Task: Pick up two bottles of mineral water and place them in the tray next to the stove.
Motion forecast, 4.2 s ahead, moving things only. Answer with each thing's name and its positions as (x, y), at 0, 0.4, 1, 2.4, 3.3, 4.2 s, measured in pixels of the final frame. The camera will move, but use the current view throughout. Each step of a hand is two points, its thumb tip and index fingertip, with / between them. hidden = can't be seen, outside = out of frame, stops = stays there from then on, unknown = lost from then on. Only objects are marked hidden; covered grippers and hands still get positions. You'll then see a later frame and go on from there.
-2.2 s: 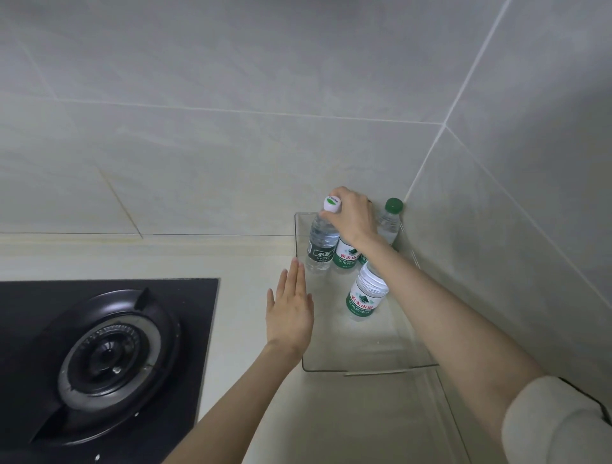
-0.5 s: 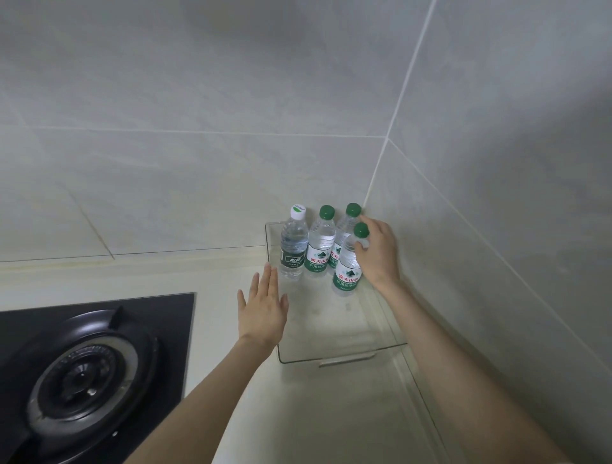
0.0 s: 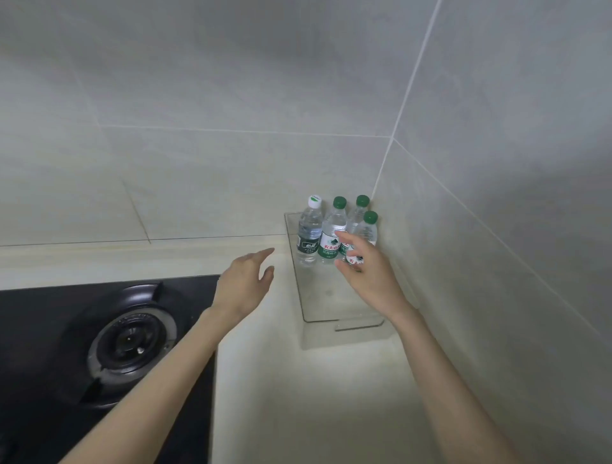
left hand: (269, 265)/(269, 244) (146, 324)/(150, 294) outside unknown
right hand: (337, 261)/(335, 233) (244, 315)/(240, 284) outside unknown

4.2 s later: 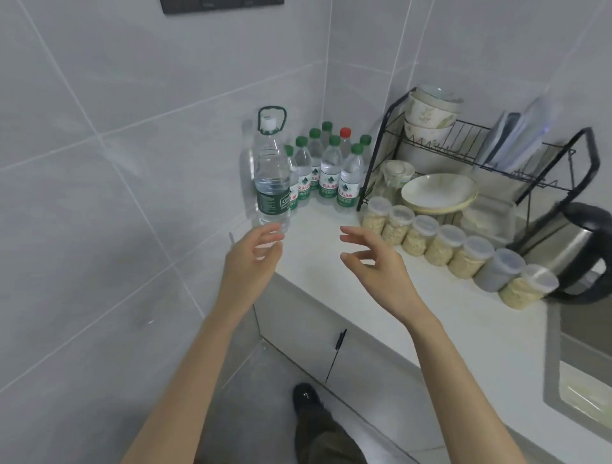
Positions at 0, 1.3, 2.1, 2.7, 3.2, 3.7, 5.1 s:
green-capped water bottle: (291, 180) (295, 175) (346, 187) (346, 187) (354, 187) (352, 221) (359, 212)
green-capped water bottle: (301, 170) (301, 170) (304, 186) (303, 191) (311, 211) (325, 240) (322, 232)
left hand: (279, 244)/(284, 225) (271, 157)/(270, 119) (314, 155)/(312, 124) (312, 155)/(309, 148) (323, 166)/(324, 153) (339, 197)/(344, 180) (335, 215)/(323, 190)
right hand: (344, 255)/(341, 229) (295, 158)/(295, 147) (348, 168)/(349, 156) (348, 167)/(350, 158) (360, 168)/(359, 155) (357, 202)/(356, 187) (351, 207)/(370, 183)

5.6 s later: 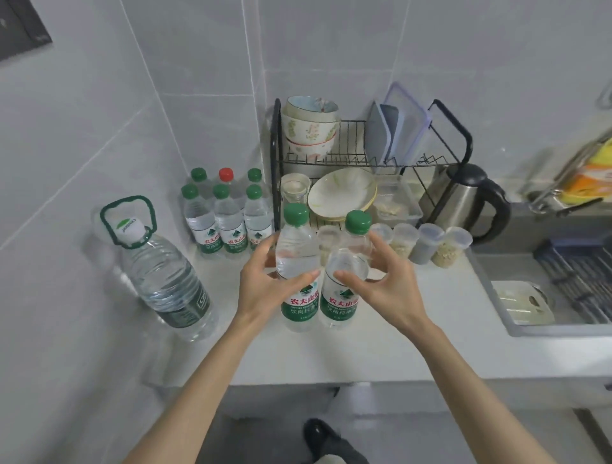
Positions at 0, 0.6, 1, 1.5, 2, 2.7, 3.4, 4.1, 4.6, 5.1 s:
green-capped water bottle: (344, 272) (576, 380) outside hidden hidden hidden hidden hidden hidden hidden
green-capped water bottle: (298, 268) (511, 332) outside outside hidden hidden hidden hidden hidden hidden
left hand: (319, 274)/(292, 234) (548, 361)/(521, 283) outside unknown
right hand: (334, 275)/(359, 226) (569, 374)/outside outside unknown

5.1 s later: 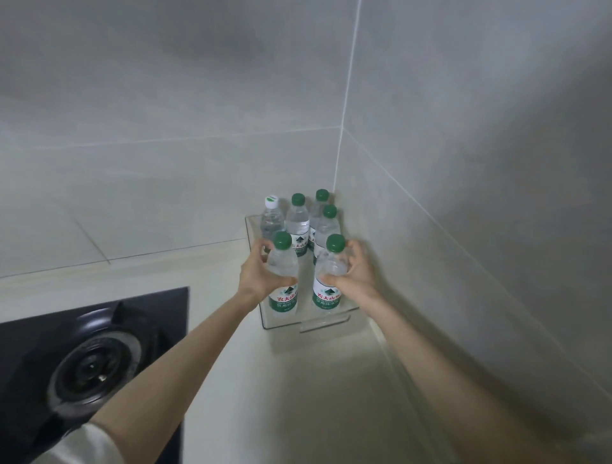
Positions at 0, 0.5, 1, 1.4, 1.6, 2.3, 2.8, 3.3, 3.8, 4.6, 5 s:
green-capped water bottle: (330, 274) (320, 286) (318, 288) (318, 288) (318, 288) (318, 288) (318, 288) (318, 286) (280, 266) (273, 253) (275, 255)
green-capped water bottle: (282, 273) (286, 287) (279, 289) (277, 290) (280, 286) (303, 247) (302, 249) stops
left hand: (298, 281)/(275, 249) (296, 300)/(282, 264) (268, 299)/(252, 269) (265, 303)/(257, 276) (265, 303)/(255, 276) (267, 301)/(258, 274) (268, 302)/(258, 274) (268, 303)/(258, 275) (268, 302)/(257, 273) (267, 301)/(257, 273) (230, 291)/(221, 266)
right hand: (316, 280)/(334, 246) (310, 293)/(320, 260) (316, 268)/(324, 239) (278, 270)/(269, 251) (280, 264)/(273, 248) (302, 222)/(303, 211) (303, 222)/(297, 215) (312, 269)/(310, 255) (276, 243)/(274, 229) (261, 226)/(261, 224) (271, 237)/(287, 260)

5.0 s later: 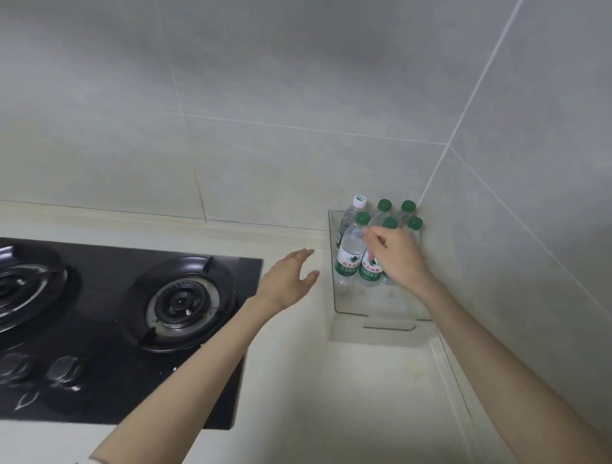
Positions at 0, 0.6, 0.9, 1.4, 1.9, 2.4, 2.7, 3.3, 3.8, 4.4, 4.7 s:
left hand: (316, 268)/(311, 245) (105, 436)/(79, 386) unknown
right hand: (367, 229)/(376, 254) (198, 350)/(218, 394) outside unknown

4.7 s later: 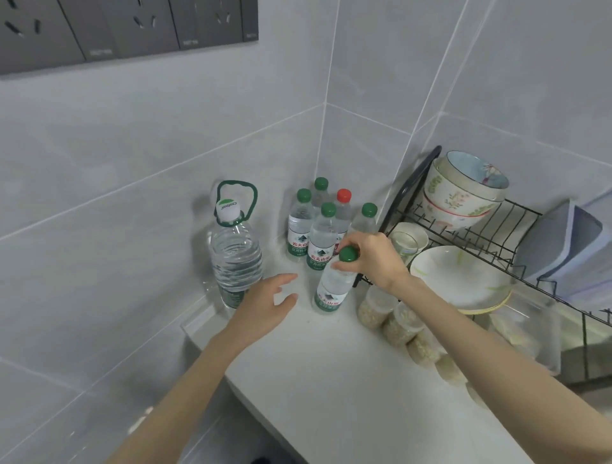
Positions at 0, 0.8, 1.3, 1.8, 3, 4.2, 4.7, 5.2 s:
green-capped water bottle: (336, 281) (301, 324) (298, 322) (278, 320) (275, 318) (279, 325) (320, 393) outside
green-capped water bottle: (321, 238) (321, 238) (321, 238) (321, 240) (334, 306) (365, 322) (421, 415) outside
left hand: (296, 293)/(297, 271) (301, 352)/(286, 306) (308, 340)/(303, 305) (290, 333)/(279, 302) (291, 342)/(267, 299) (308, 361)/(274, 311) outside/(320, 386) unknown
right hand: (333, 266)/(342, 254) (307, 309)/(294, 289) (325, 232)/(336, 210) (320, 218)/(328, 212) (330, 326)/(344, 277) (358, 366)/(383, 305) outside/(464, 422) unknown

